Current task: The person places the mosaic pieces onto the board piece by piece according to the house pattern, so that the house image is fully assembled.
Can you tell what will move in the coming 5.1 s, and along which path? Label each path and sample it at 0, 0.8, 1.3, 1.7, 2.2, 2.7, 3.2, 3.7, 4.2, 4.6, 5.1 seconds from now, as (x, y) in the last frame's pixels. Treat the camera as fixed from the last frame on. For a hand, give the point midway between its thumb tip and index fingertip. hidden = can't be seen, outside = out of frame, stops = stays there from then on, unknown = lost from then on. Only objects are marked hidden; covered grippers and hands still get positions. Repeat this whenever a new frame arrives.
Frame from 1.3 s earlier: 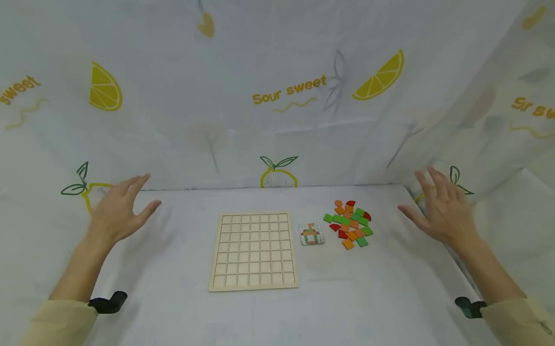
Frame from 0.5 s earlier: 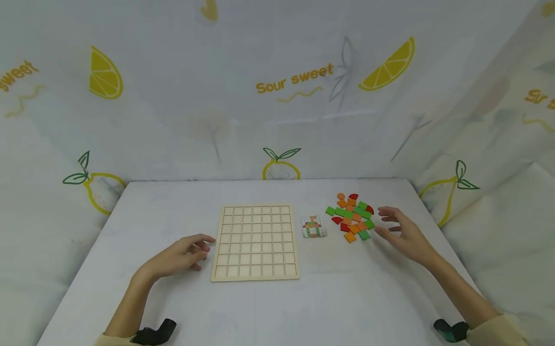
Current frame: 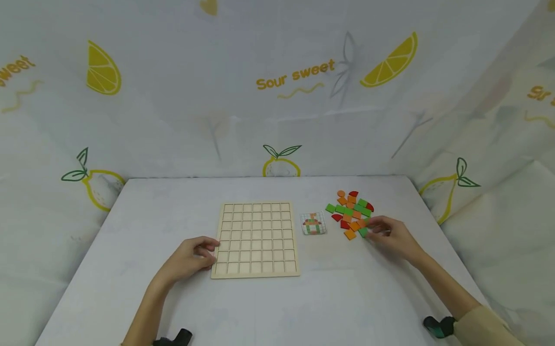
dark green square tile: (364, 232) (363, 232) (354, 225) (312, 223) (260, 232) (242, 240) (235, 244) stops
right hand: (373, 231) (372, 234) (362, 228) (319, 226) (265, 235) (246, 244) (241, 247) (240, 246) (244, 242) (241, 247) (244, 243)

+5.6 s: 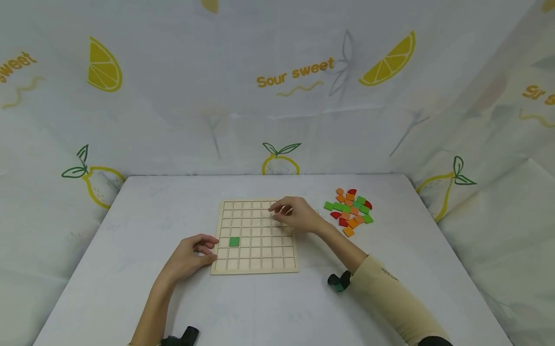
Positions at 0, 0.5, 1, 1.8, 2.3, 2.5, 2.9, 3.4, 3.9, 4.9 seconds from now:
light green square tile: (329, 206) (329, 206) (329, 206) (329, 205) (331, 204) (329, 202) (319, 201) (300, 205) (273, 220) (233, 250)
right hand: (278, 216) (320, 200) (337, 202) (334, 208) (335, 207) (334, 205) (323, 204) (304, 208) (276, 223) (237, 255)

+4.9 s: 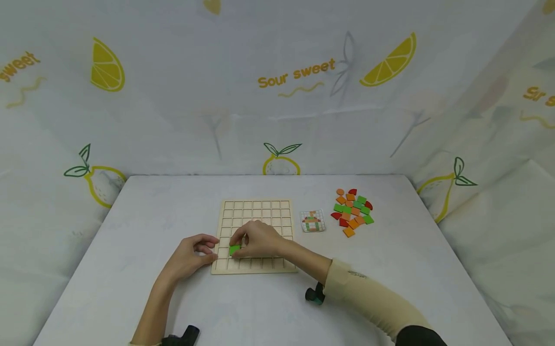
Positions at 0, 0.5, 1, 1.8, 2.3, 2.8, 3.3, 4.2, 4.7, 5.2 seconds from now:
right hand: (238, 255) (240, 255) (242, 256) (272, 222) (315, 203) (344, 206) (347, 210) (348, 210) (347, 211) (343, 210)

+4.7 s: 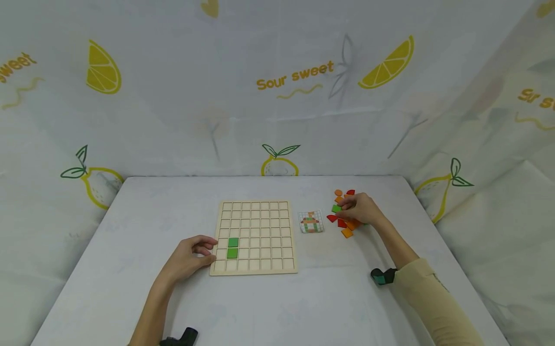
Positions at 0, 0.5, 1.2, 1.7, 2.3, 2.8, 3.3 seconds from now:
light green square tile: (336, 209) (333, 208) (304, 210) (274, 221) (237, 251) (231, 265) (231, 264)
right hand: (345, 212) (342, 211) (312, 214) (281, 225) (244, 256) (237, 269) (237, 269)

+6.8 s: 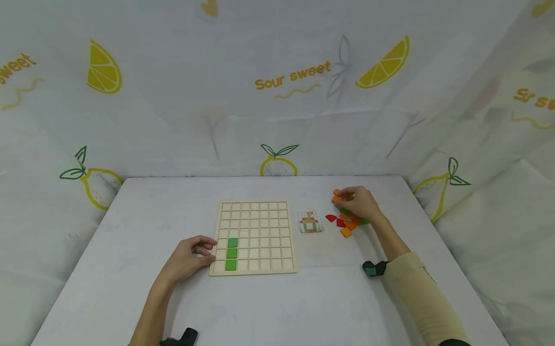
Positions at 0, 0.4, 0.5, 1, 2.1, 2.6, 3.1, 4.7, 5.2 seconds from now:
orange square tile: (336, 199) (318, 201) (314, 203) (288, 218) (246, 259) (241, 264) stops
right hand: (343, 201) (325, 204) (321, 206) (295, 221) (251, 263) (247, 268) (248, 266) (353, 194) (357, 197)

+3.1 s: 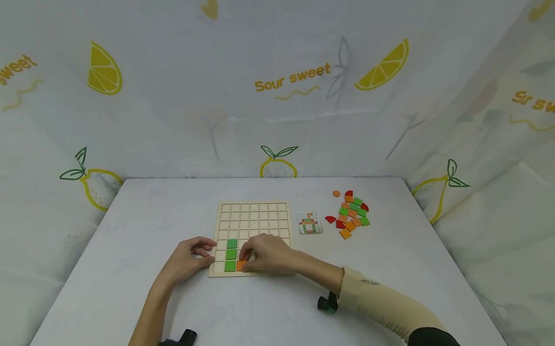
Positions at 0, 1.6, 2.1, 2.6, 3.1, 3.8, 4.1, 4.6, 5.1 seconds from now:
orange square tile: (349, 199) (349, 199) (349, 199) (349, 200) (348, 200) (343, 197) (327, 199) (291, 217) (261, 253)
right hand: (248, 267) (352, 195) (356, 199) (356, 200) (355, 201) (349, 200) (333, 201) (296, 221) (265, 257)

